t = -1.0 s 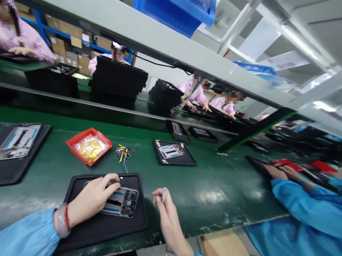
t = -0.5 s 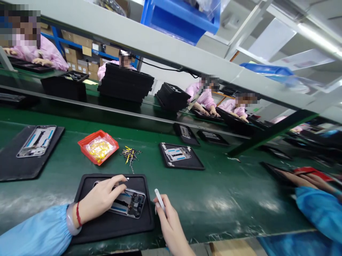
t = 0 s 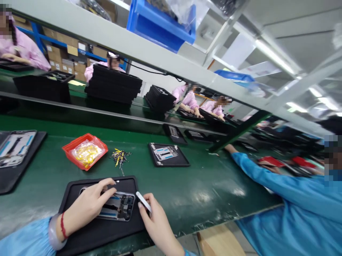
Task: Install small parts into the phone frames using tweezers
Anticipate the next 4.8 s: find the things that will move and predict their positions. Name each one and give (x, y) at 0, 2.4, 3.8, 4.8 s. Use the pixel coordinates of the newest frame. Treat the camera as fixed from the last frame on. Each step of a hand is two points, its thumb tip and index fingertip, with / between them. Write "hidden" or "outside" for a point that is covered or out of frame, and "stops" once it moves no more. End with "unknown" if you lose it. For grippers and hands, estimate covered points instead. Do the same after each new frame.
metal tweezers: (144, 202) hidden (148, 193) (131, 150)
black tray with phone frame: (103, 213) hidden (162, 129) (162, 129)
black tray with phone frame: hidden hidden (167, 215) (113, 211)

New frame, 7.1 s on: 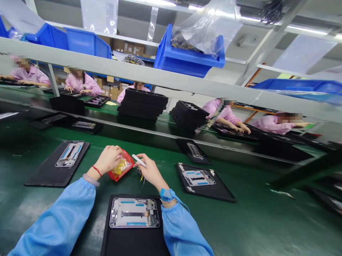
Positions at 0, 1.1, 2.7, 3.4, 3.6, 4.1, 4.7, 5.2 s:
metal tweezers: (139, 161) (137, 162) (138, 202) (162, 207) (156, 206) (172, 191) (170, 214) (171, 220)
black tray with phone frame: (136, 225) (136, 225) (141, 246) (140, 247) outside stops
left hand: (119, 158)/(123, 157) (130, 164)/(130, 167) (136, 213)/(126, 209) (132, 237)/(137, 248) outside (138, 249)/outside (136, 233)/(142, 242) (137, 230)/(142, 241)
right hand: (139, 165)/(134, 159) (136, 166)/(133, 167) (131, 213)/(136, 213) (158, 206)/(161, 213) (159, 208)/(159, 215) (164, 190)/(164, 207) (157, 222)/(159, 221) (154, 227)/(158, 225)

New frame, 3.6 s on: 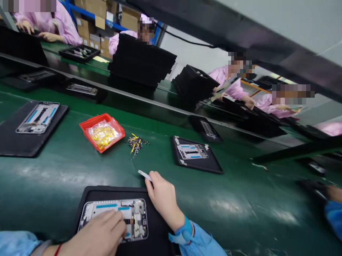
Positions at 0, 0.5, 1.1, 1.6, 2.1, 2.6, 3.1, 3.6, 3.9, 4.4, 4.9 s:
metal tweezers: (145, 176) (165, 164) (161, 188) (161, 193) (160, 194) (160, 195) (161, 202) (161, 205) (163, 213) (163, 207) (162, 207)
left hand: (112, 230)/(122, 236) (123, 215)/(128, 221) (122, 203)/(127, 211) (123, 201)/(127, 210) (123, 202)/(127, 209) (123, 202)/(128, 209) (125, 199)/(129, 208) (124, 208)/(130, 211) (123, 200)/(130, 210) (121, 199)/(130, 210) (125, 199)/(128, 211)
right hand: (148, 177)/(148, 183) (156, 163)/(155, 180) (145, 195)/(148, 194) (141, 199)/(146, 198) (140, 199)/(145, 200) (140, 199)/(144, 200) (140, 204)/(142, 205) (140, 205)/(139, 206) (142, 210)/(138, 207) (145, 208)/(144, 204) (145, 207)/(141, 202)

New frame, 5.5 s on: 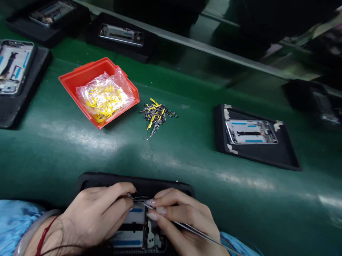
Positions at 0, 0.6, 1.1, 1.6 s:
small thin flex strip part: (139, 198) (138, 197) (138, 197) (131, 201)
left hand: (127, 196)/(131, 205) (123, 205)/(131, 203) (124, 191)/(131, 203) (111, 227)/(123, 221)
right hand: (154, 214)/(154, 219) (152, 214)/(153, 218) (149, 215)/(149, 219) (149, 213)/(139, 213)

